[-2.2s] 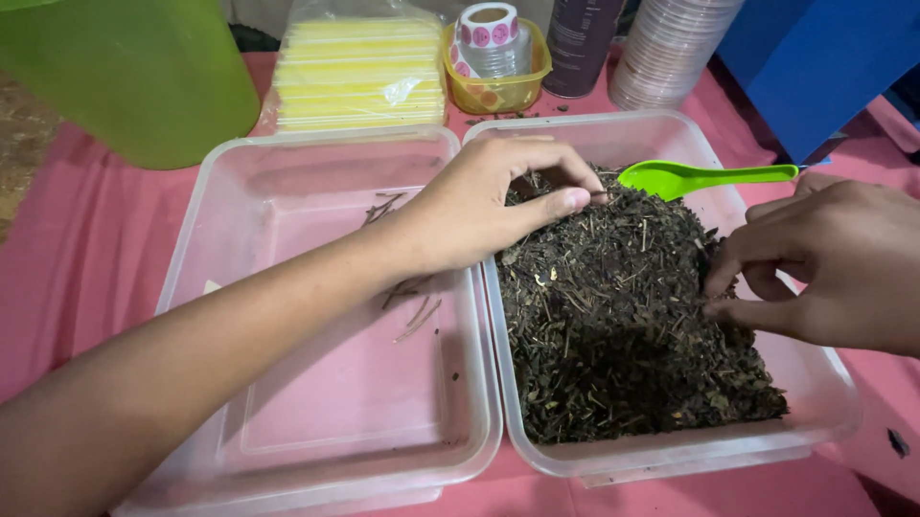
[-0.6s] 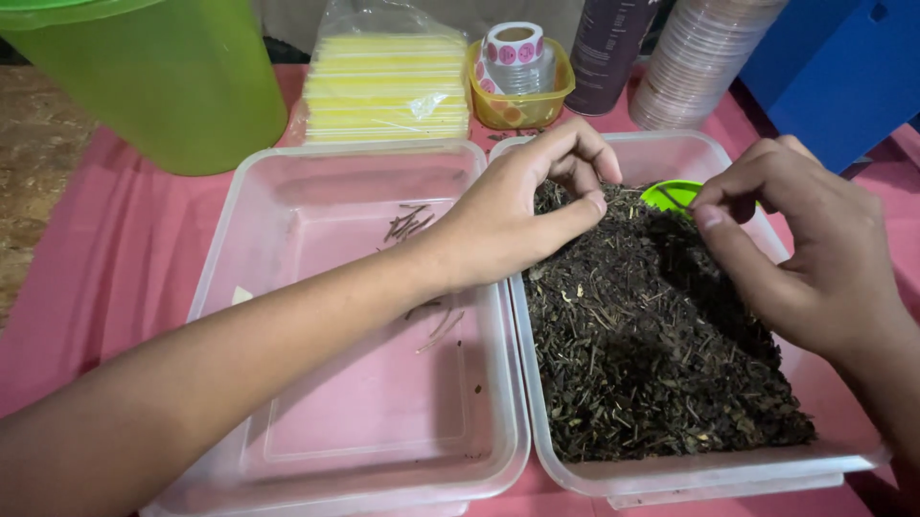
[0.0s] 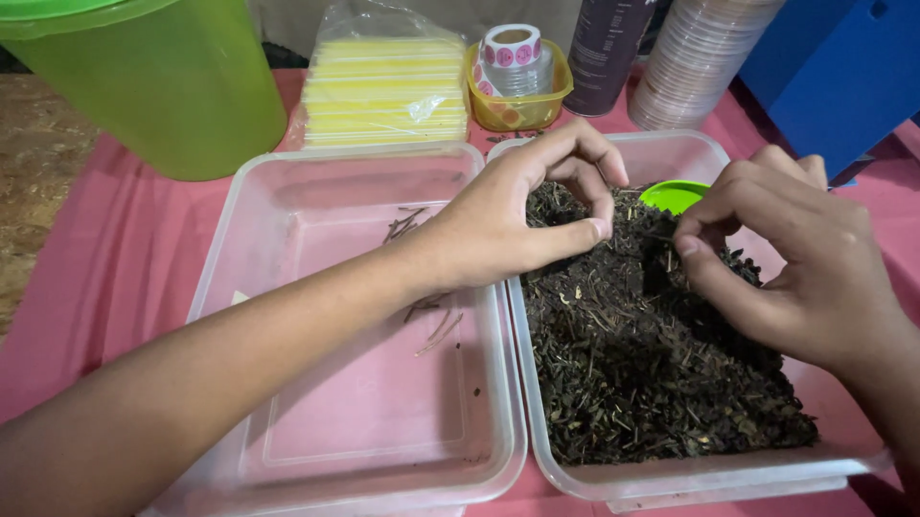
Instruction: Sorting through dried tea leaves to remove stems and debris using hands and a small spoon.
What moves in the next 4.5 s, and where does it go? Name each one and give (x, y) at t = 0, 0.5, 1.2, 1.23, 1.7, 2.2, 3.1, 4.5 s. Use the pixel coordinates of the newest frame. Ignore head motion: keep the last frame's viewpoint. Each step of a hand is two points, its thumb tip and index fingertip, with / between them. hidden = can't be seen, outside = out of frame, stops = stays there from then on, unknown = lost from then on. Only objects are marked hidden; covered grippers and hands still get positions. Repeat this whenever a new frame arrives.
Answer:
thin brown tea stem: (663, 240) (647, 252) (645, 251) (645, 251) (644, 253) (644, 252) (644, 251) (659, 242)
left hand: (611, 225)/(616, 186) (599, 253)/(619, 197) (596, 253)/(615, 200) (597, 253)/(615, 199) (597, 255)/(615, 202) (596, 253)/(616, 203) (595, 254)/(618, 203) (596, 236)/(622, 203)
right hand: (683, 232)/(692, 251) (660, 247)/(675, 265) (664, 245)/(676, 269) (664, 245)/(675, 268) (665, 246)/(674, 270) (664, 247)/(672, 266) (663, 247)/(673, 268) (676, 236)/(682, 252)

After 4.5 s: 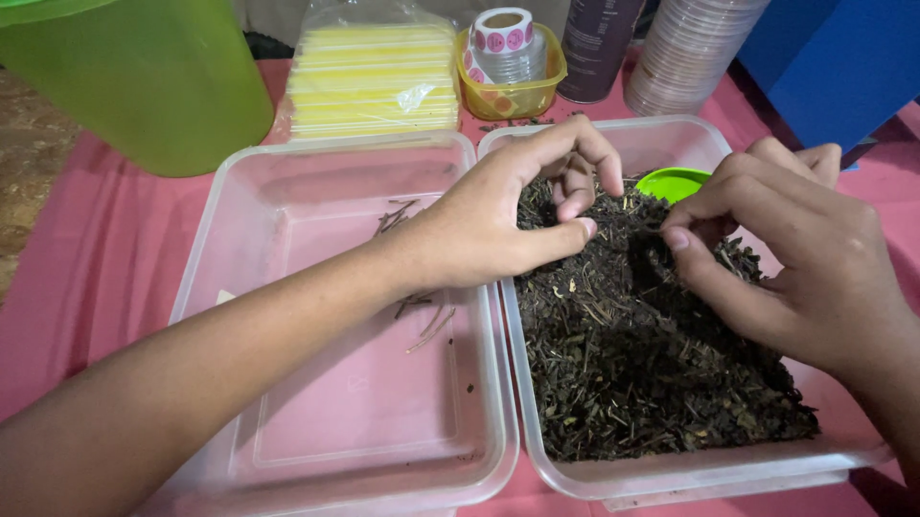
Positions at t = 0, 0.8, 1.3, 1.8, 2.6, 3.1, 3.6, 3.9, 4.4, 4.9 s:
thin brown tea stem: (654, 233) (636, 245) (631, 239) (634, 245) (633, 244) (626, 248) (630, 262) (631, 266) (637, 230) (449, 257)
left hand: (588, 228)/(614, 193) (615, 242)/(625, 198) (618, 241)/(603, 234) (619, 242)/(598, 244) (621, 249)/(602, 248) (622, 265)/(611, 251) (618, 273)/(598, 271) (610, 272)/(610, 277) (617, 216)/(613, 232) (426, 256)/(404, 258)
right hand: (672, 227)/(678, 243) (656, 248)/(663, 251) (653, 254)/(648, 234) (640, 269)/(651, 247) (648, 257)/(657, 248) (648, 256)/(663, 245) (649, 252)/(668, 256) (646, 252)/(678, 260) (657, 245)/(682, 235) (480, 241)/(509, 256)

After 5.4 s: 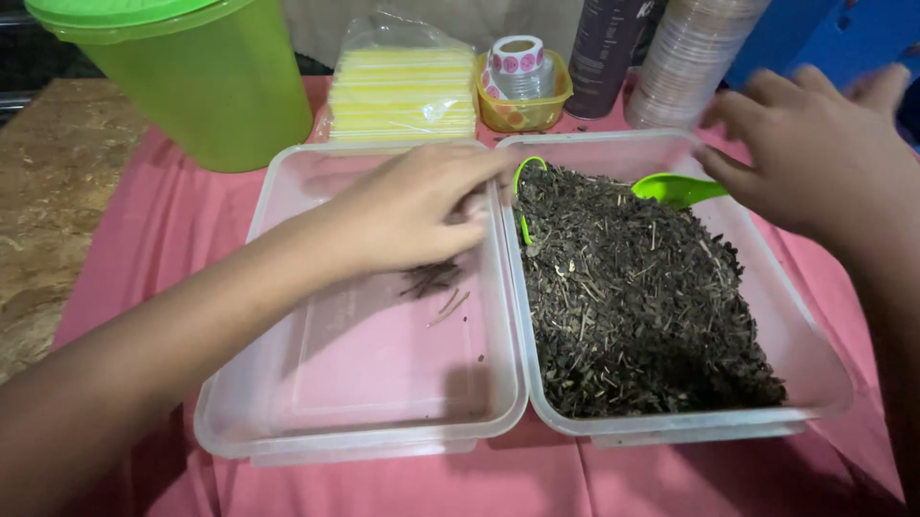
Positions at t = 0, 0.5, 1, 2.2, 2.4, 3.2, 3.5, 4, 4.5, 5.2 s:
green plastic spoon: (693, 190) (708, 177) (712, 196) (690, 181) (695, 190) (695, 256) (671, 228) (709, 301) (707, 239) (719, 206)
left hand: (475, 220)/(533, 164) (617, 179)/(651, 160) (604, 154)/(621, 156) (631, 188)/(635, 171) (634, 191)/(639, 174) (636, 195)/(638, 179) (634, 198)/(638, 178) (629, 194)/(632, 180) (657, 254)/(661, 215) (665, 360)/(664, 326)
right hand: (690, 153)/(719, 127) (727, 185)/(734, 167) (720, 209)/(727, 196) (712, 195)/(706, 173) (726, 186)/(710, 178) (727, 260)/(703, 243) (690, 229)/(672, 216) (739, 291)/(707, 292) (739, 226)/(717, 220) (749, 174)/(737, 184)

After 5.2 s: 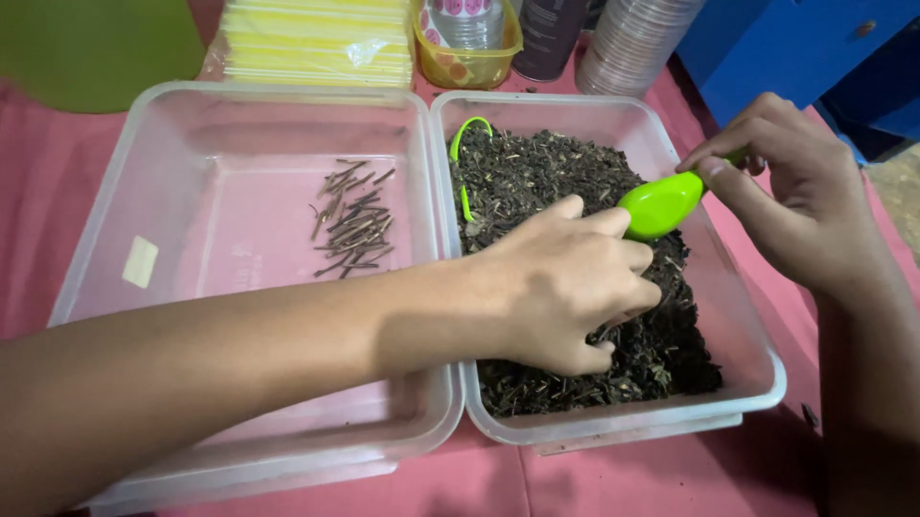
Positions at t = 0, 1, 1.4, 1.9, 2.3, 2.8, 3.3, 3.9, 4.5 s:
green plastic spoon: (678, 192) (656, 168) (636, 162) stops
short dark tea stem: hidden (591, 125) (611, 174) (618, 190) (617, 179) (620, 188) stops
left hand: (605, 355)/(606, 319) (577, 139)/(573, 141) (594, 191)/(590, 179) (607, 195)/(601, 184) (602, 175)/(599, 171) (606, 188)/(599, 191) (603, 188)/(594, 192) (613, 187)/(599, 195) (611, 184)/(598, 198)
right hand: (702, 155)/(688, 165) (691, 160)/(670, 163) (673, 153)/(654, 127) (630, 197)/(634, 199) (624, 195)/(638, 190) (625, 196)/(643, 190) (633, 193)/(644, 189) (644, 189)/(652, 195) (634, 194)/(645, 193)

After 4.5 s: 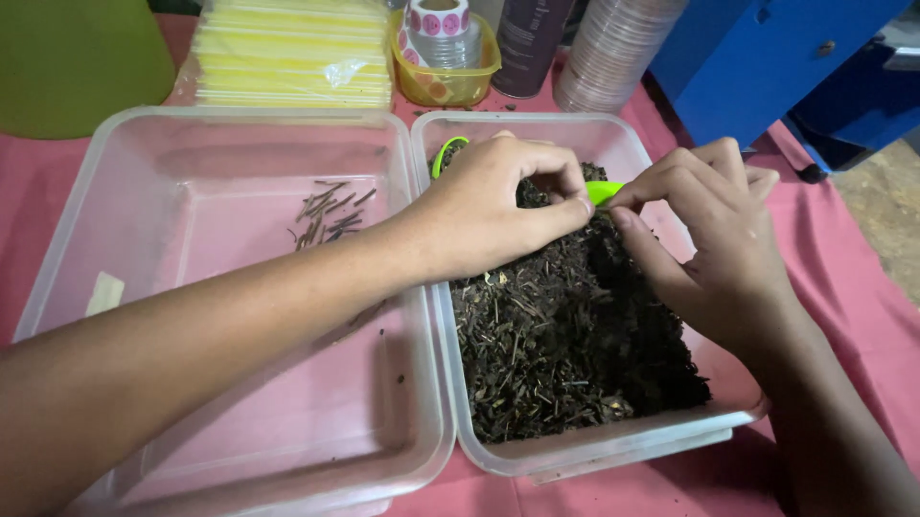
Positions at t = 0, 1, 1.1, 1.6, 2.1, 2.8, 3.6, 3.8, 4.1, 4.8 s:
left hand: (590, 206)/(578, 219) (589, 208)/(577, 218) (589, 203)/(578, 220) (582, 200)/(575, 209) (593, 197)/(583, 206) (593, 201)/(580, 210) (591, 182)/(577, 218) (591, 193)/(581, 213) (577, 213)/(583, 215) (578, 229)/(575, 215)

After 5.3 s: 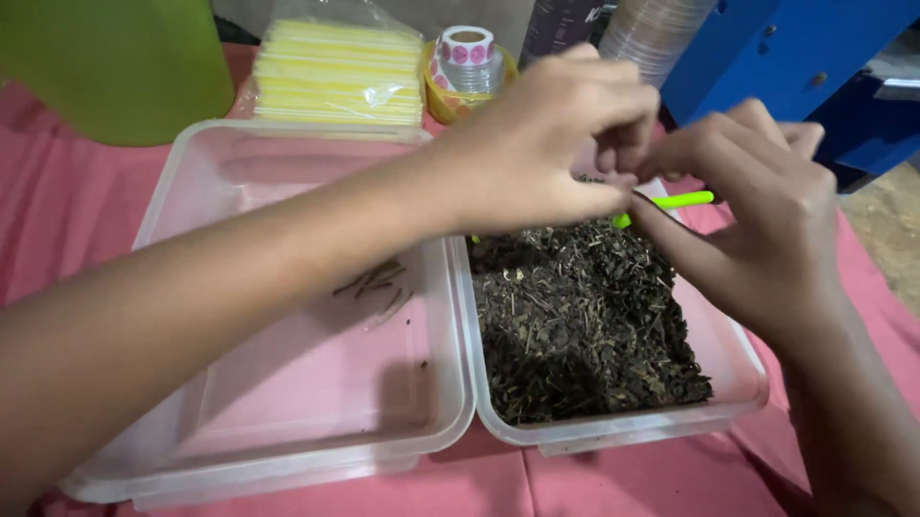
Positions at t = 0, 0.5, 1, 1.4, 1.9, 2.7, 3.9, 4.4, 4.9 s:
green plastic spoon: (647, 208) (647, 208) (639, 208) (634, 208) (649, 188) (596, 226) (604, 294) (614, 269) (628, 302)
left hand: (622, 186)/(623, 165) (386, 213)/(406, 215) (367, 234)/(366, 240) (517, 158)/(507, 158) (577, 150)/(575, 165) (576, 154)/(575, 178) (569, 159)/(566, 178) stops
right hand: (625, 181)/(648, 187) (422, 210)/(420, 206) (451, 153)/(488, 146) (644, 222)/(655, 199) (674, 192)/(693, 190) (622, 248)/(604, 230) (625, 289)/(613, 279) (616, 283)/(622, 257) (655, 302)/(650, 292)

